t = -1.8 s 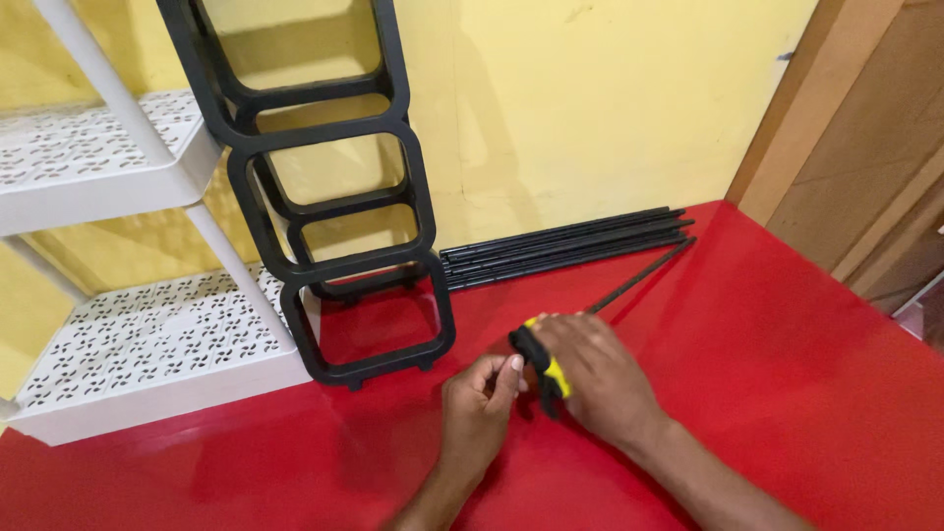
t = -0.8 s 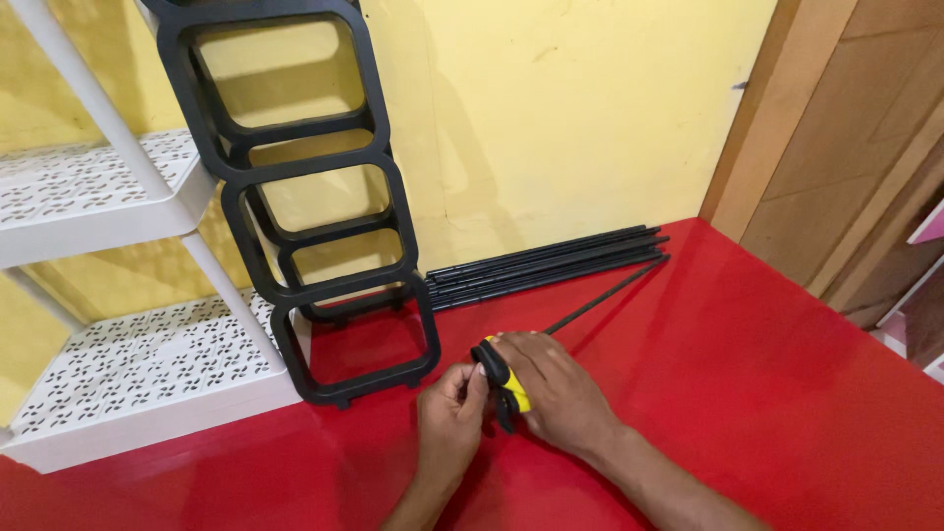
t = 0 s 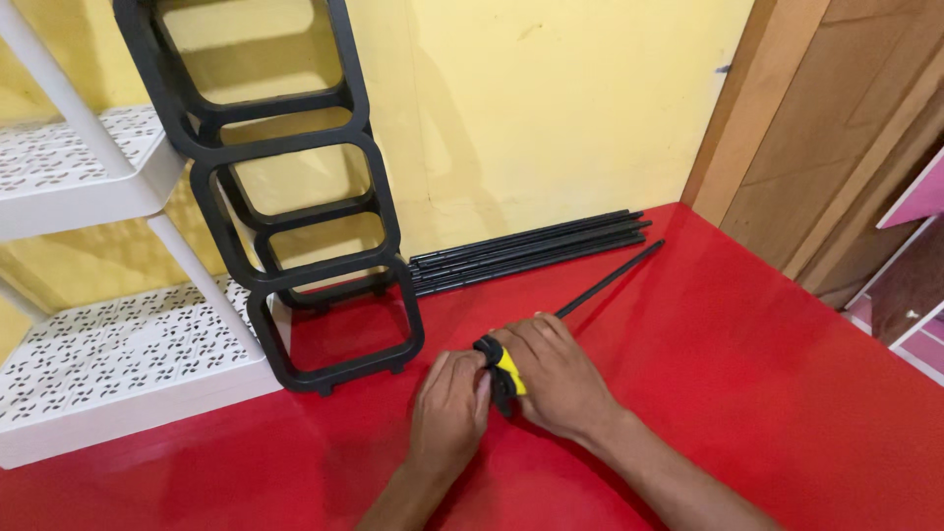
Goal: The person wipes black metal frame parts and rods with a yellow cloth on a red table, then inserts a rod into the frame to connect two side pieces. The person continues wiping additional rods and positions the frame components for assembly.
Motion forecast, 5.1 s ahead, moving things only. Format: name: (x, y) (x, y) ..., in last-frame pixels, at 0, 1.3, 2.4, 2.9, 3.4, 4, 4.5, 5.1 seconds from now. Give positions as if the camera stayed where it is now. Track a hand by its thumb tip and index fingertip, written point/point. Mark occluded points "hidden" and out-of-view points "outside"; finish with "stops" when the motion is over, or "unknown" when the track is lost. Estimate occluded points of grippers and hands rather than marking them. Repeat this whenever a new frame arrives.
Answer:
yellow and black cloth: (504, 373) (518, 354) (516, 365) (527, 349) (537, 331) (540, 333) (530, 355) (565, 332)
single black rod: (568, 308) (560, 304) (562, 305) (559, 304) (558, 303) (559, 303) (601, 284) (584, 298)
left hand: (486, 374)/(481, 358) (484, 365)/(474, 354) (466, 351)/(463, 386) (461, 344)/(462, 376) (467, 352)/(459, 364) (479, 356)/(470, 353) (507, 347)/(492, 352) (503, 347)/(486, 346)
right hand: (522, 371)/(499, 331) (529, 362)/(509, 314) (524, 368)/(502, 322) (540, 356)/(514, 305) (537, 344)/(520, 295) (545, 334)/(533, 291) (535, 343)/(523, 303) (563, 335)/(556, 281)

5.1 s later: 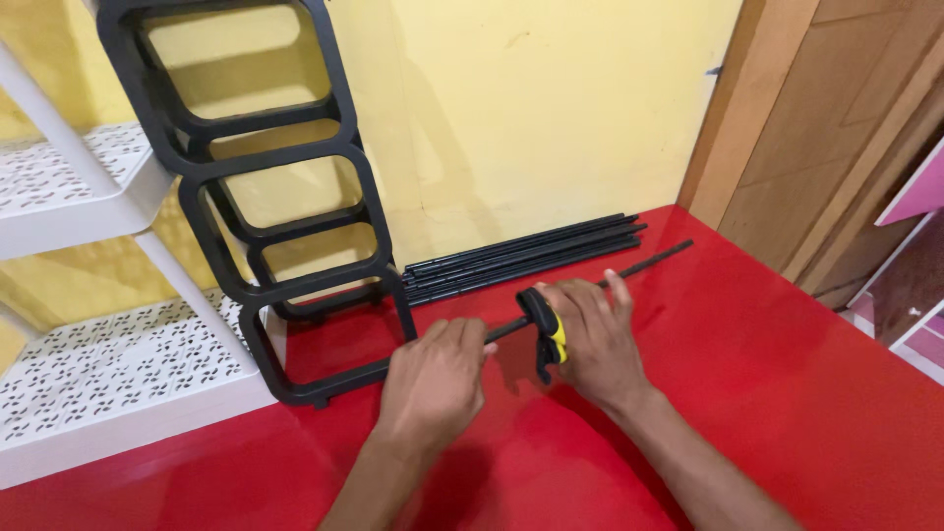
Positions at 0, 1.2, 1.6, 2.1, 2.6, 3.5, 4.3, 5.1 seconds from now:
yellow and black cloth: (550, 333) (535, 343) (530, 352) (538, 343) (553, 334) (531, 360) (584, 310) (544, 332)
single black rod: (568, 299) (589, 291) (586, 296) (584, 298) (609, 276) (611, 291) (558, 305) (553, 305)
left hand: (489, 350)/(473, 349) (484, 352)/(486, 326) (486, 353)/(489, 328) (486, 355)/(486, 333) (500, 338)/(484, 371) (505, 346)/(491, 360) (476, 348)/(456, 350) (485, 343)/(473, 333)
right hand: (549, 336)/(540, 283) (546, 353)/(529, 299) (540, 348)/(522, 304) (548, 344)/(532, 295) (552, 314)/(548, 287) (539, 329)/(533, 305) (576, 312)/(574, 267) (547, 335)/(538, 288)

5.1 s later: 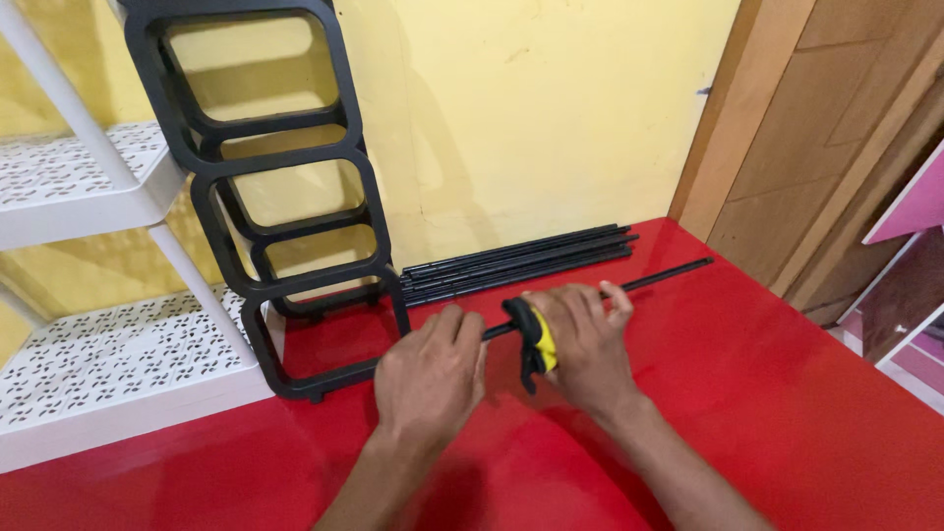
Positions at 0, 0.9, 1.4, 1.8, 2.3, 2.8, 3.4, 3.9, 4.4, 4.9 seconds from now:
yellow and black cloth: (537, 341) (528, 355) (520, 359) (562, 333) (532, 349) (523, 361) (522, 360) (525, 357) (532, 357) (552, 347)
single black rod: (546, 314) (538, 341) (532, 333) (520, 334) (510, 340) (497, 343) (475, 357) (472, 352) (471, 354) (462, 356)
left hand: (480, 349)/(469, 339) (492, 359)/(487, 346) (496, 351)/(483, 349) (481, 353)/(464, 357) (458, 357)/(454, 355) (487, 355)/(470, 352) (497, 361)/(478, 356) (486, 357)/(472, 352) (479, 355)/(463, 355) (475, 357)/(461, 352)
right hand: (540, 345)/(532, 298) (539, 340)/(533, 307) (532, 342)/(526, 307) (562, 327)/(561, 286) (533, 336)/(532, 300) (527, 347)/(524, 305) (529, 345)/(523, 310) (530, 352)/(523, 308) (533, 336)/(528, 306) (552, 326)/(552, 294)

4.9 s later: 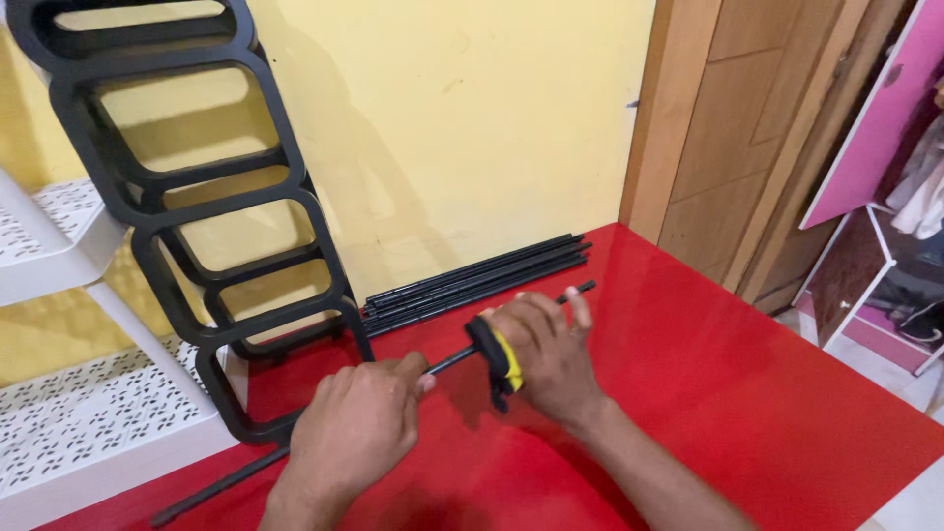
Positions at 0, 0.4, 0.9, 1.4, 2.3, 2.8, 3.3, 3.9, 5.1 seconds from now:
yellow and black cloth: (501, 361) (475, 381) (477, 371) (491, 367) (486, 362) (506, 346) (499, 352) (523, 325) (474, 379)
single black rod: (413, 382) (397, 387) (383, 381) (390, 386) (371, 384) (365, 385) (350, 399) (346, 402) (360, 400)
left hand: (425, 382)/(412, 378) (432, 383)/(415, 376) (424, 380)/(410, 364) (429, 384)/(423, 367) (429, 374)/(420, 355) (420, 375)/(408, 362) (417, 376)/(390, 382) (404, 370)/(376, 390) (438, 383)/(401, 378)
right hand: (501, 340)/(494, 310) (480, 355)/(474, 327) (488, 354)/(478, 317) (500, 360)/(490, 321) (492, 362)/(485, 315) (512, 344)/(504, 299) (505, 345)/(499, 302) (526, 329)/(527, 282) (489, 372)/(481, 329)

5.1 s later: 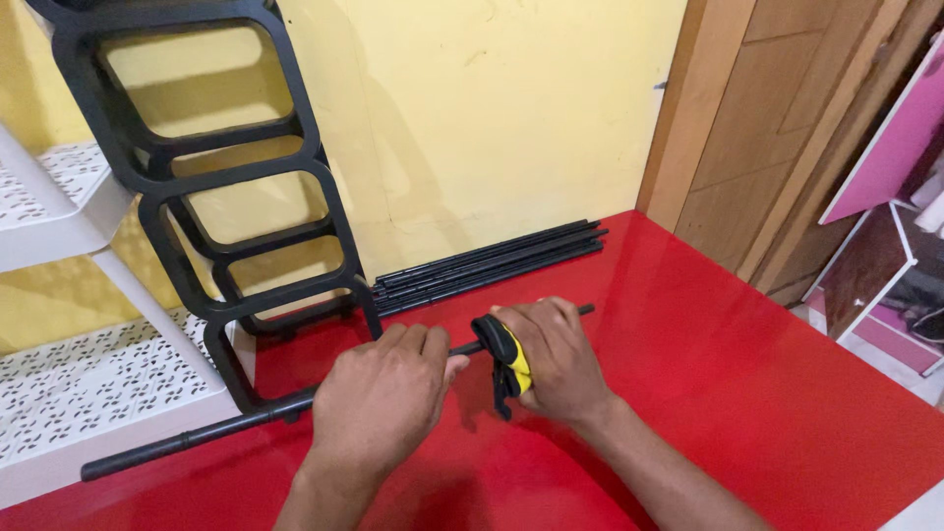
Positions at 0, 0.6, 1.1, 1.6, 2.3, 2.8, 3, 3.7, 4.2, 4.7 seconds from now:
yellow and black cloth: (509, 363) (523, 345) (541, 336) (603, 328) stops
single black rod: (383, 376) (377, 360) (370, 360) (288, 364) (549, 273) (585, 277) (580, 275) (521, 348) (514, 350) (519, 328)
black rack side frame: (230, 176) (230, 176) (230, 176) (230, 176) (230, 176) (217, 173) (188, 179) (156, 239) (133, 229) (163, 235)
left hand: (464, 363)/(426, 356) (446, 357)/(428, 347) (441, 354)/(417, 348) (375, 345)/(353, 337) (364, 276)/(326, 249) (357, 281)/(322, 245) (359, 285)/(315, 269) (276, 379)/(246, 372) (261, 374)/(229, 363) (311, 407)/(243, 356)
right hand: (513, 355)/(508, 311) (531, 356)/(507, 310) (549, 348)/(527, 301) (589, 349)/(602, 275) (575, 294)/(579, 272) (593, 285)/(612, 279) (592, 288)/(610, 278) (524, 353)/(533, 337) (516, 358)/(525, 340) (515, 337)/(526, 325)

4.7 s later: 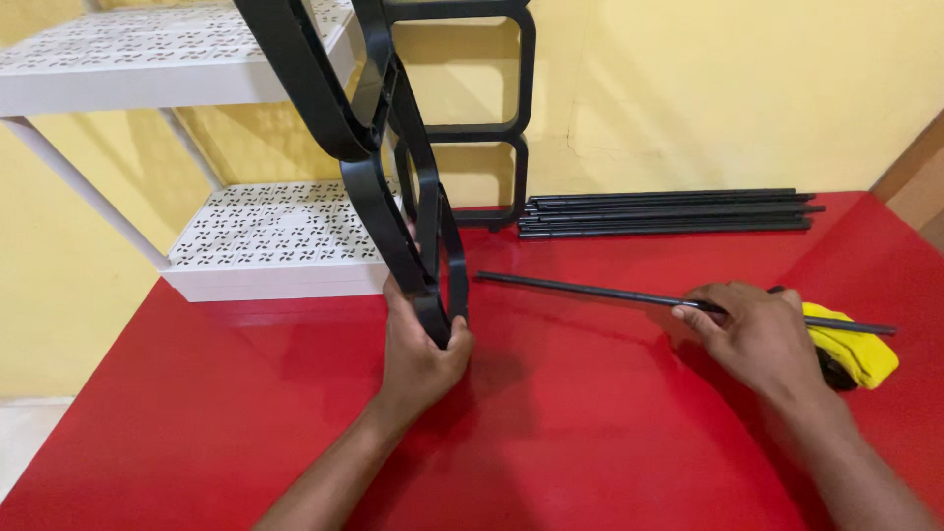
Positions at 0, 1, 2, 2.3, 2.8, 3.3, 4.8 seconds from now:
single black rod: (686, 304) (656, 272) (633, 300) stops
black rack side frame: (376, 112) (493, 132) (363, 121) (342, 161) (331, 149) (357, 128) (403, 123)
bundle of black rods: (667, 212) (667, 212) (662, 211) (677, 223) (696, 232) (796, 276) outside
left hand: (461, 318)/(413, 251) (463, 363)/(453, 274) (419, 367)/(433, 364) (441, 373)/(446, 370) (425, 347)/(433, 319) (437, 341)/(461, 335) (463, 338)/(483, 333)
right hand: (681, 313)/(696, 304) (656, 279)/(662, 271) (612, 240)/(616, 208) (617, 256)/(622, 205) (637, 245)/(660, 219) (730, 269)/(750, 252) (873, 310)/outside

